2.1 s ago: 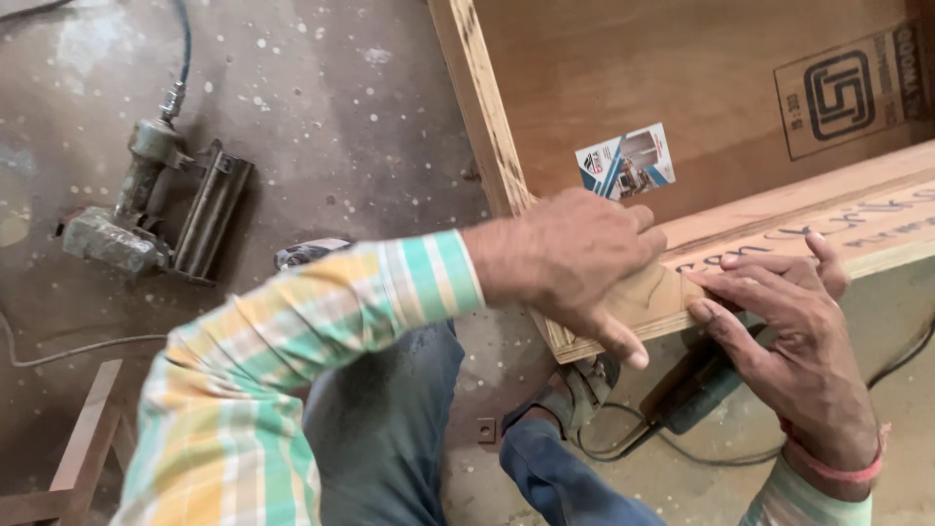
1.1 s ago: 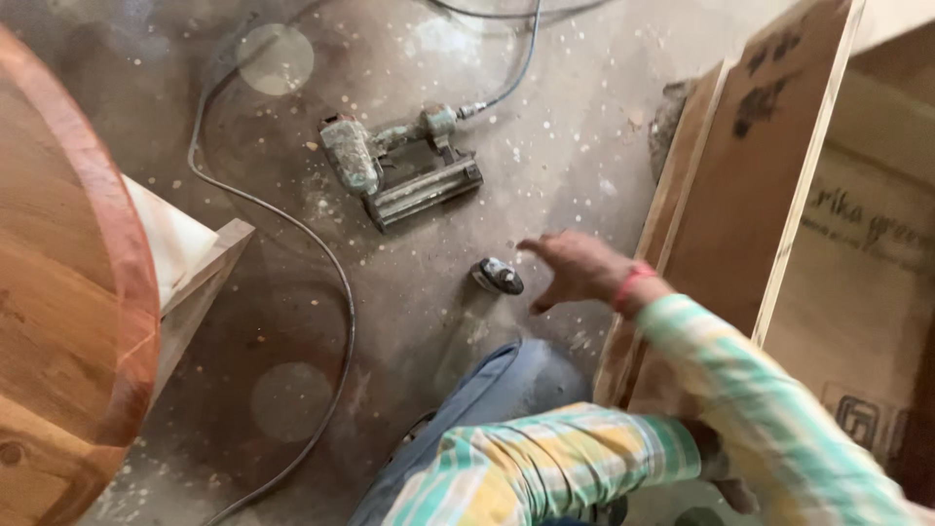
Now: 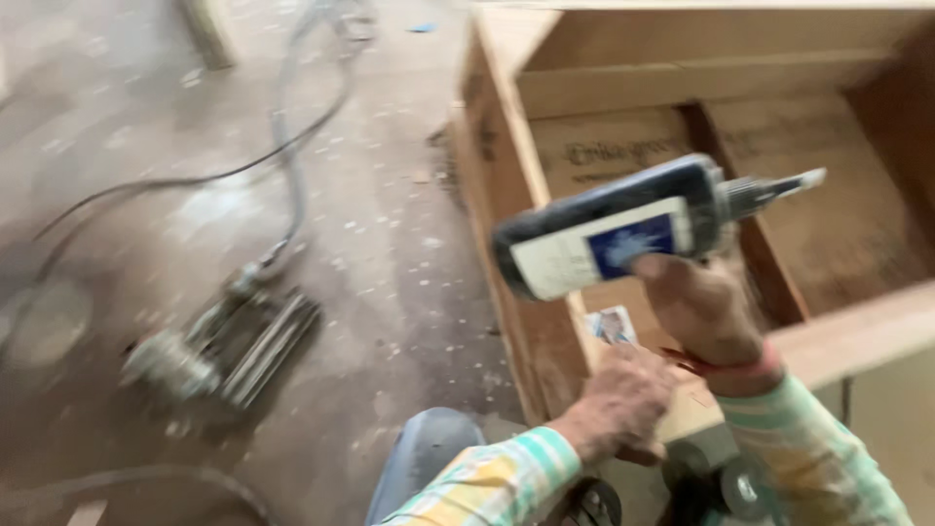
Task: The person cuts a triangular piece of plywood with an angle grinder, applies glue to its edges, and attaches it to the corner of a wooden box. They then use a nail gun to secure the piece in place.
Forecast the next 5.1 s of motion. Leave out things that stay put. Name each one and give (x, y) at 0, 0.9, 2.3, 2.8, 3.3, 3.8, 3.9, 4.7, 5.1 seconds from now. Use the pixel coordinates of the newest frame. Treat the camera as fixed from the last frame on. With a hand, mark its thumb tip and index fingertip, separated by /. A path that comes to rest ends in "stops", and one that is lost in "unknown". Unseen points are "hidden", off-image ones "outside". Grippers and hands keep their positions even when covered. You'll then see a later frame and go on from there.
triangular plywood piece: (675, 405) (685, 406) (690, 420) (718, 407) (708, 457) (702, 457) (702, 437) (686, 400) (693, 403)
black glue bottle with white and blue label: (621, 229) outside outside outside outside outside outside outside outside
left hand: (653, 452)/(646, 394) (663, 445)/(657, 386) (674, 463)/(686, 383) (741, 442)/(717, 366) (739, 405)/(739, 415) outside/(699, 396) (701, 516)/(700, 394) (705, 438)/(694, 399) (703, 448)/(695, 366)
right hand: (641, 253)/(646, 195) outside outside outside outside outside outside outside outside

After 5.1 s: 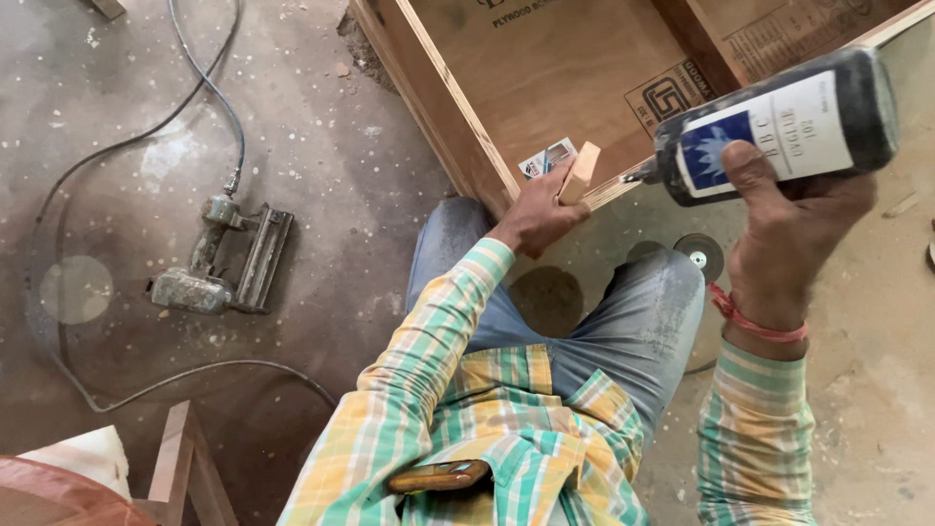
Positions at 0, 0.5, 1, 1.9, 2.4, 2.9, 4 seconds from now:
triangular plywood piece: (579, 175) (580, 196) (575, 198) (576, 196) stops
black glue bottle with white and blue label: (771, 129) (702, 134) (693, 130) (686, 134) (704, 111) (716, 84) (715, 76)
left hand: (589, 206)/(578, 145) (572, 233)/(586, 158) stops
right hand: (731, 142)/(777, 120) (667, 146)/(692, 131) (660, 150)/(687, 133) (651, 148)/(685, 135) (664, 123)/(696, 107) (680, 97)/(714, 80) (681, 82)/(712, 70)

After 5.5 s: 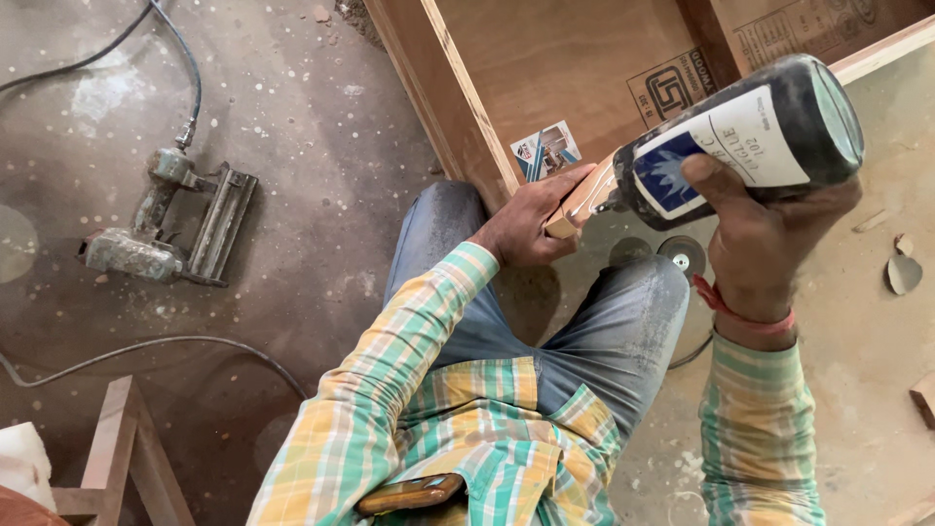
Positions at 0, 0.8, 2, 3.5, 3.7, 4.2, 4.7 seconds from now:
black glue bottle with white and blue label: (735, 145) (756, 98) (735, 147) (828, 112) (837, 107) (833, 121) (782, 246)
left hand: (571, 241)/(596, 163) (572, 239)/(594, 163) (575, 240)/(597, 163) (577, 234)/(605, 163) (578, 235)/(606, 162) (576, 237)/(605, 163) (595, 246)/(600, 162)
right hand: (694, 158)/(742, 136) (708, 100)/(752, 81) (671, 146)/(699, 129) (726, 106)/(752, 97) (734, 100)/(764, 89) (754, 107)/(796, 92) (782, 233)/(757, 214)

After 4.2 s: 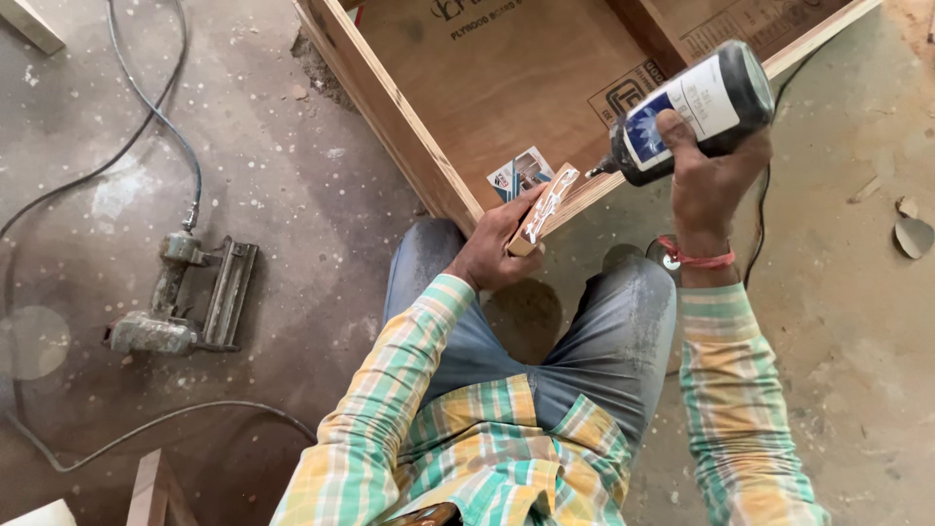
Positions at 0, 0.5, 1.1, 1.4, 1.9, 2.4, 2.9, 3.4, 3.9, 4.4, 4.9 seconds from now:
triangular plywood piece: (542, 210) (548, 210) (541, 211) (544, 212) (545, 213) (553, 265) (539, 269) (541, 279) (545, 302) (548, 304) (553, 311)
black glue bottle with white and blue label: (690, 115) (748, 242) (650, 322) (671, 312) (607, 278) stops
left hand: (537, 252)/(550, 181) (556, 257)/(548, 180) (545, 262)/(548, 184) (548, 261)/(551, 186) (546, 260)/(548, 185) (539, 312)/(568, 243) (527, 322)/(546, 230) (524, 325)/(546, 234) (525, 359)/(558, 258) (527, 361)/(561, 259) (529, 362)/(568, 263)
right hand: (664, 109)/(697, 90) (733, 217)/(708, 203) (582, 253)/(560, 239) (571, 249)/(560, 232) (611, 257)/(616, 262) (585, 277)/(586, 231) (558, 335)/(545, 290) (557, 346)/(538, 305) (622, 259)/(626, 213) (617, 281)/(620, 233) (628, 269)/(637, 219)

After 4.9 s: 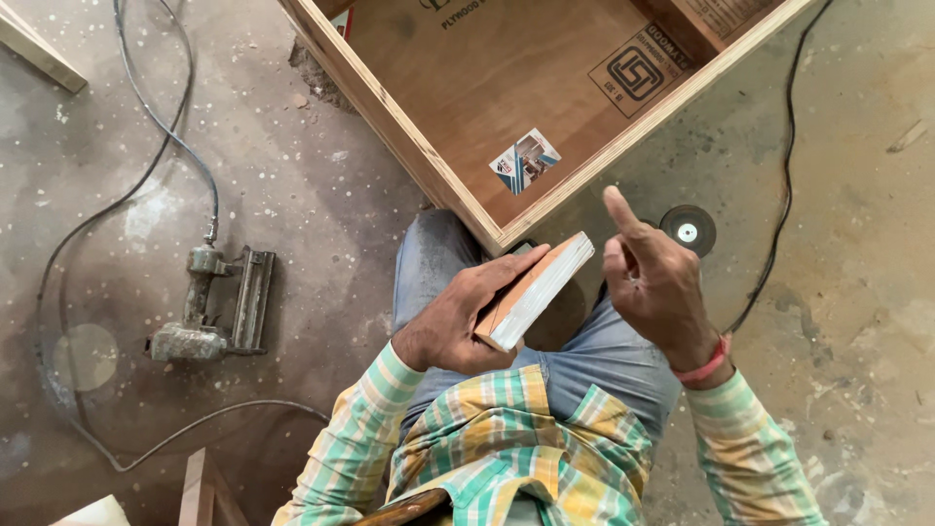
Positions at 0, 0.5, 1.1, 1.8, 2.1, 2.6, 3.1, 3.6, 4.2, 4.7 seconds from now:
triangular plywood piece: (533, 292) (534, 293) (545, 295) (543, 278) (545, 276) (532, 265) (519, 258) (502, 246) (438, 268) (385, 281)
black glue bottle with white and blue label: (522, 251) (522, 251) (522, 251) (522, 251) (522, 251) (522, 251) (522, 251) (522, 251) (533, 258) (552, 258)
left hand: (513, 345)/(544, 244) (516, 348)/(548, 246) (524, 348)/(560, 250) (538, 347)/(567, 242) (549, 346)/(570, 245) (542, 334)/(548, 233) (549, 332)/(520, 219) (542, 321)/(491, 205) (424, 304)/(414, 228) (383, 301)/(377, 246)
right hand: (612, 244)/(613, 192) (606, 272)/(608, 215) (581, 301)/(592, 257) (554, 297)/(596, 229) (554, 312)/(592, 263) (548, 316)/(566, 259) (557, 313)/(543, 260) (544, 293)/(530, 270) (523, 245)/(503, 248) (542, 234)/(515, 240)

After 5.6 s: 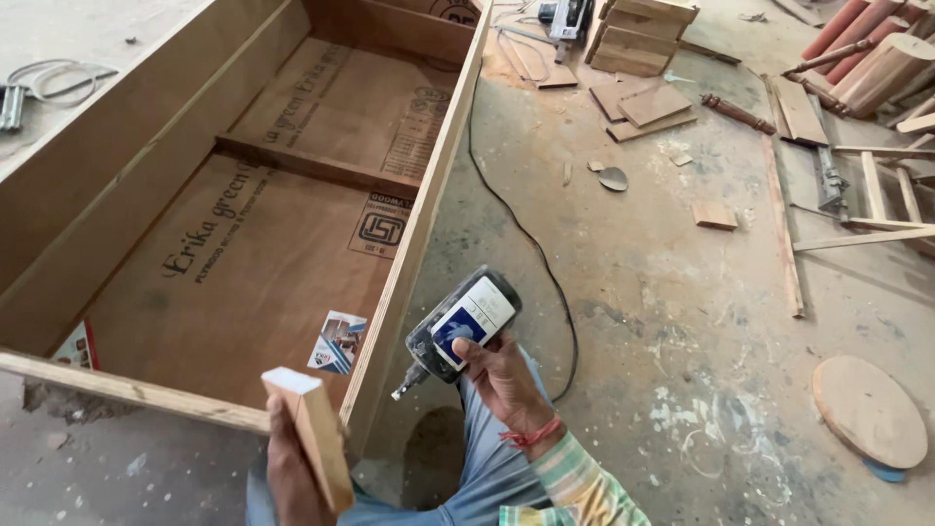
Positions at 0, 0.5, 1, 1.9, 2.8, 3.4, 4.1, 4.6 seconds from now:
triangular plywood piece: (311, 435) (353, 385) (348, 388) (349, 386) (344, 376) (345, 385) stops
black glue bottle with white and blue label: (463, 324) (335, 413) (283, 407) (234, 437) outside (234, 440) (232, 387) (255, 383)
left hand: (268, 407)/(321, 402) (313, 361)/(352, 354) (309, 369)/(348, 363) (307, 369)/(347, 356) (310, 369)/(342, 352) (309, 368)/(345, 356) (308, 368)/(345, 362) (308, 369)/(344, 366)
right hand: (457, 339)/(463, 313) (419, 373)/(422, 333) (361, 346)/(369, 311) (333, 361)/(336, 330) (339, 428)/(342, 388) (330, 368)/(337, 329) (310, 331)/(318, 302) (320, 326)/(331, 299)

